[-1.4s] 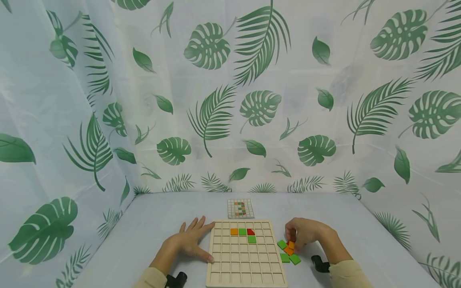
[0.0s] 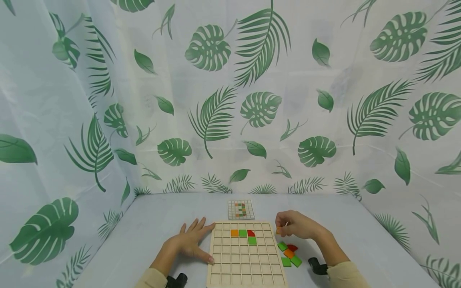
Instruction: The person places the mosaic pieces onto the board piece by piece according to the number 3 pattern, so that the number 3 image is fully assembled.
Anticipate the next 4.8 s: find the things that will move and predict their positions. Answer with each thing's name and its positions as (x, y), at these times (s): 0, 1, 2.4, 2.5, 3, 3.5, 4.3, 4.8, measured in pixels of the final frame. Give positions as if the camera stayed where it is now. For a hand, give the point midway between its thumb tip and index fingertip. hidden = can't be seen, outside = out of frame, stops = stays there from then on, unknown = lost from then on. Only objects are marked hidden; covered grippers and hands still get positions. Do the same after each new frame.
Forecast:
orange square tile: (279, 230) (262, 226) (253, 239) (254, 240) (252, 246) (253, 249) stops
right hand: (286, 230) (269, 225) (260, 237) (260, 238) (261, 244) (261, 247) stops

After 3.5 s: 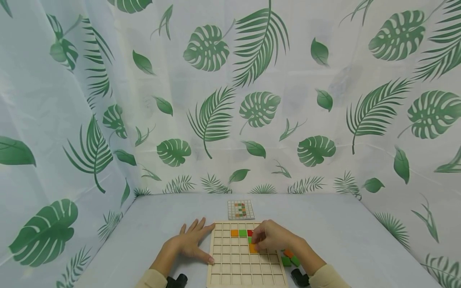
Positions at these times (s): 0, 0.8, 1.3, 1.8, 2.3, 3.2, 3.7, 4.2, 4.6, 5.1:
right hand: (261, 247) (261, 248) (260, 248) (261, 244) (266, 235) (278, 236) (285, 240) (288, 245) stops

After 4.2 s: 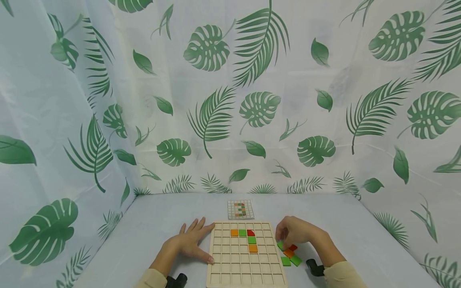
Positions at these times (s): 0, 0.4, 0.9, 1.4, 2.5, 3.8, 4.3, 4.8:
green square tile: (281, 246) (280, 244) (280, 241) (278, 236) (257, 226) (246, 238) (245, 243) (245, 248)
right hand: (288, 244) (288, 244) (288, 241) (286, 234) (265, 225) (253, 236) (252, 240) (252, 244)

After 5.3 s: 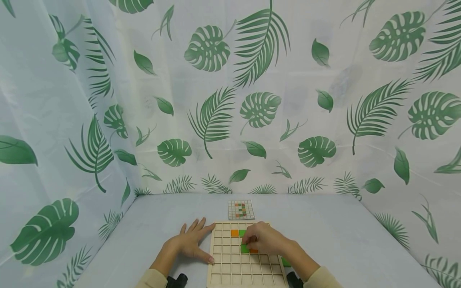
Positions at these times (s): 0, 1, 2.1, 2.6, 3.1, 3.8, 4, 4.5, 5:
right hand: (252, 246) (252, 248) (252, 242) (261, 231) (271, 229) (283, 238) (284, 239) (290, 252) (292, 257)

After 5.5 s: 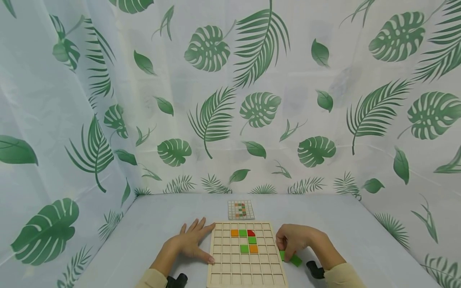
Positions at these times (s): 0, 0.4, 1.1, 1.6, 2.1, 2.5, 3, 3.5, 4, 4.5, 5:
green square tile: (283, 255) (282, 254) (266, 237) (261, 234) (258, 235) (256, 238) (255, 244) (254, 252) (255, 257) stops
right hand: (291, 255) (291, 253) (271, 236) (267, 232) (264, 234) (262, 236) (260, 241) (260, 249) (261, 254) (261, 256) (262, 257)

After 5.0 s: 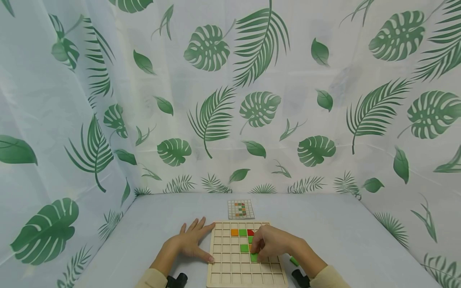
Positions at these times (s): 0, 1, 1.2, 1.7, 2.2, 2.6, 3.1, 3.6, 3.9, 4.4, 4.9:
right hand: (262, 257) (261, 252) (262, 248) (269, 238) (277, 234) (285, 234) (292, 238) (298, 243) (300, 246) stops

